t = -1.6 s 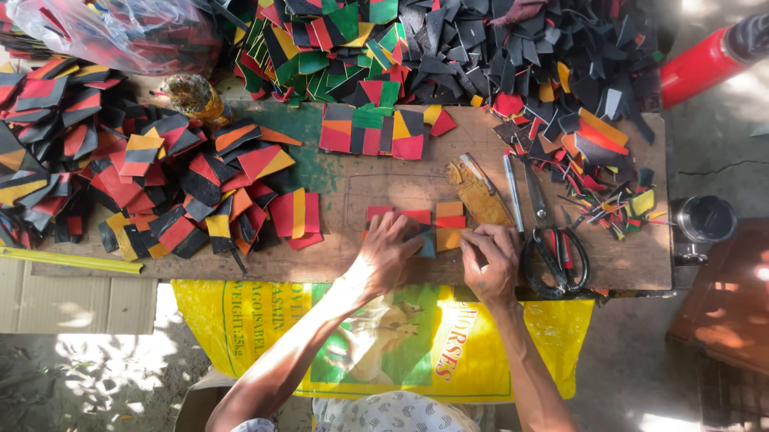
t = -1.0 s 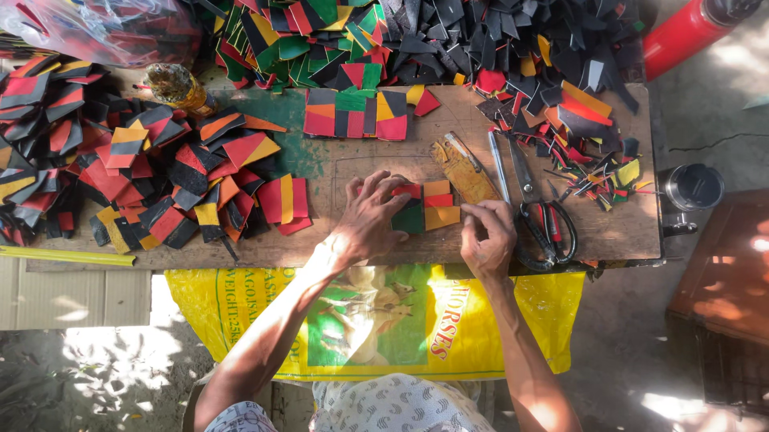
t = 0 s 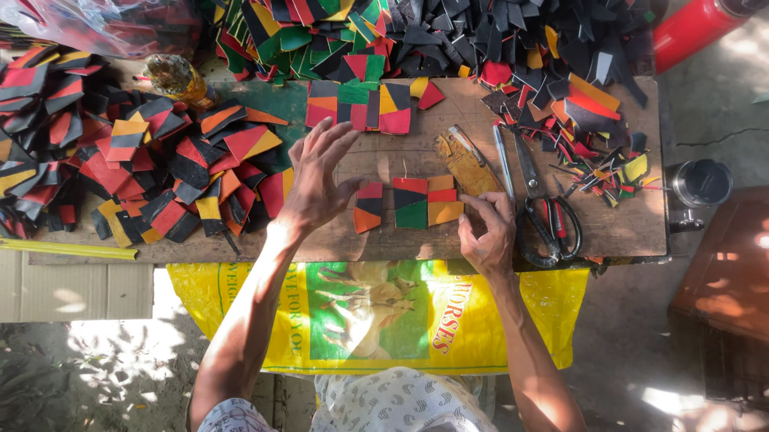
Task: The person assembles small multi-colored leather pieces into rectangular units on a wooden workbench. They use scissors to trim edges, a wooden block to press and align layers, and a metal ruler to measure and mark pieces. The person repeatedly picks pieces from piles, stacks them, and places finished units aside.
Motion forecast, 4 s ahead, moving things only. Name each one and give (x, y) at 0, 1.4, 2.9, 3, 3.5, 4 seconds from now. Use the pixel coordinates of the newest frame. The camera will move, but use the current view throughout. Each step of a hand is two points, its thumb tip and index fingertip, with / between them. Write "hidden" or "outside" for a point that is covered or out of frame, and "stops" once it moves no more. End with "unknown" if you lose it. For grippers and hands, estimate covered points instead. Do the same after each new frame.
left hand: (365, 185)/(356, 130) (407, 235)/(416, 190) (408, 238)/(421, 181) (408, 239)/(421, 182) (407, 241)/(411, 190) (329, 233)/(326, 220)

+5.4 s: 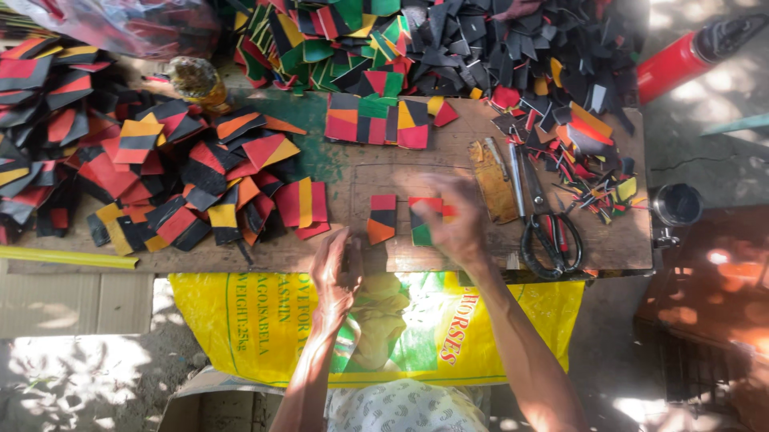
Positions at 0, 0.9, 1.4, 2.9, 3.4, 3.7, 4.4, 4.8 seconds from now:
small black leather strip: hidden (478, 73) (495, 86) (405, 217) stops
left hand: (352, 242)/(347, 228) (354, 237)/(351, 226) (358, 244)/(353, 227) (389, 228)/(388, 220) (396, 221)/(393, 217) (398, 217)/(397, 224) (398, 210)/(388, 218) (389, 245)/(391, 207)
right hand: (419, 207)/(423, 183) (477, 78)/(480, 65) (512, 77)/(510, 62) (426, 230)/(426, 218) (426, 230)/(423, 216) (426, 229)/(424, 215) (426, 231)/(421, 216) (418, 235)/(417, 218)

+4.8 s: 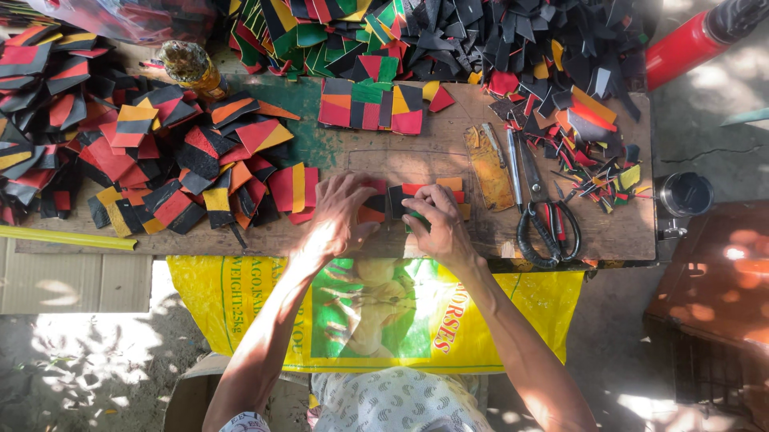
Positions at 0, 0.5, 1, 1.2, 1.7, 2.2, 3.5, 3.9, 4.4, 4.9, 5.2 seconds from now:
small black leather strip: (395, 202) (396, 199) (382, 202) (396, 216) (505, 145) hidden hidden hidden hidden hidden hidden
dark patchwork piece with orange wedge: hidden hidden hidden hidden hidden hidden (331, 248) (346, 240) (358, 248) (378, 258) (380, 258)
left hand: (377, 231)/(379, 192) (394, 212)/(388, 186) (370, 200)/(369, 189) (385, 217)/(383, 202) (339, 246)/(332, 231) (333, 257)/(331, 240) (308, 226)/(315, 225) (324, 231)/(330, 216) (337, 244)/(343, 229) (285, 213)/(264, 188) (296, 202)/(288, 159)
right hand: (407, 221)/(406, 204) (406, 220)/(408, 201) (414, 208)/(412, 193) (418, 209)/(412, 199) (518, 140)/(499, 133) (379, 291)/(374, 284) (391, 254)/(370, 248) (372, 255)/(368, 248) (375, 267)/(370, 265) (398, 278)/(394, 272) (399, 279)/(396, 273)

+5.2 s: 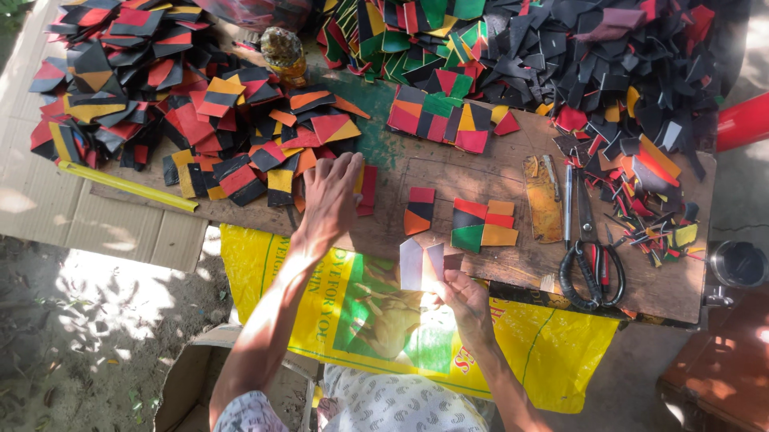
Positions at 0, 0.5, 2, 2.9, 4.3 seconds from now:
dark patchwork piece with orange wedge: (422, 265) (422, 264) (400, 248) hidden hidden
red leather piece with yellow center stripe: (362, 184) (352, 198) (291, 123) (277, 130) (277, 130)
left hand: (355, 198)/(358, 156) (354, 186)/(353, 161) (345, 160)/(343, 128) (303, 205)/(300, 193) (579, 45)/(590, 33)
right hand: (437, 288)/(435, 283) (438, 287)/(434, 278) (419, 271)/(415, 268) (422, 247)/(415, 237) (727, 29)/(724, 29)

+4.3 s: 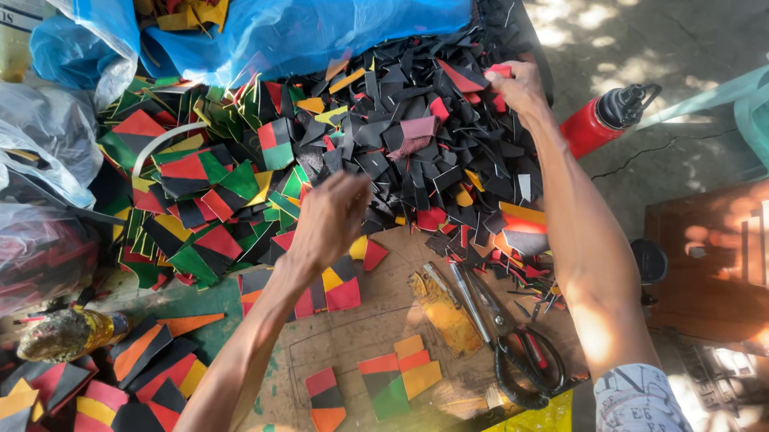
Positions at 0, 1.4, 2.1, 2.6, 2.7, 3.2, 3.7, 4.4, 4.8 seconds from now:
black patchwork piece with red triangle: (463, 77) (428, 77) (414, 121) (406, 113) (402, 118) (373, 148) (350, 184) hidden hidden
yellow, red and black striped patchwork piece: (524, 228) (524, 228) (524, 228) (524, 228) (517, 228) (542, 186) (373, 178) hidden hidden
red leather scrap: (499, 72) (497, 44) (436, 92) stops
left hand: (364, 198)/(367, 184) (359, 116)/(363, 98) (385, 141)/(387, 117) (374, 119)/(374, 109) (372, 115)/(370, 108) (345, 123)/(341, 110) (349, 165)/(346, 153) (160, 57)/(171, 65) (362, 203)/(335, 153)
right hand: (489, 77)/(488, 75) (469, 64)/(483, 20) (440, 102)/(438, 67) (515, 218)/(507, 193) (523, 233)/(508, 202) (550, 174)/(542, 164) (363, 166)/(373, 142) (424, 172)/(431, 145) (373, 201)/(359, 112)

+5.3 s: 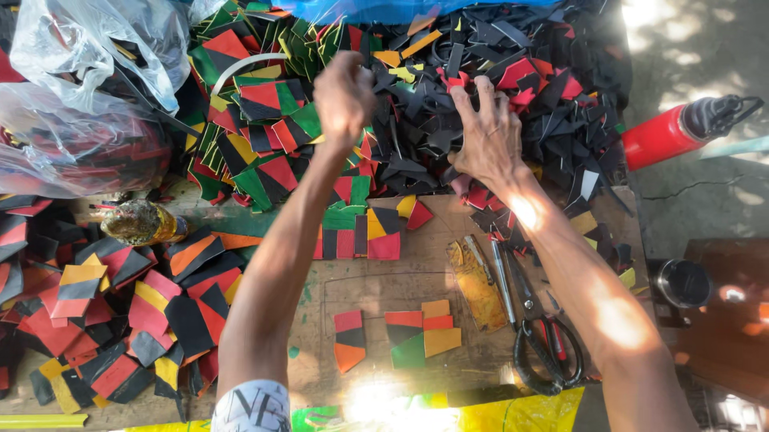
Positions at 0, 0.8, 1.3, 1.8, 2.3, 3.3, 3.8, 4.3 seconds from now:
mauve leather scrap: hidden (481, 109) (436, 115) (436, 115) (444, 129) (415, 163) (385, 141) (361, 156)
handful of black leather scraps: (483, 102) (511, 58) (497, 65) stops
left hand: (368, 79)/(361, 68) (335, 73)/(330, 53) (303, 77)/(298, 45) (423, 137)/(416, 106) (436, 129)/(438, 128) (408, 153)/(411, 142) (384, 160)/(381, 149) (366, 178)/(361, 143)
right hand: (458, 157)/(455, 90) (500, 60)/(535, 31) (539, 64)/(550, 28) (539, 125)/(540, 112) (490, 131)/(486, 108) (485, 116)/(491, 86) (514, 91)/(518, 53) (445, 185)/(448, 103)

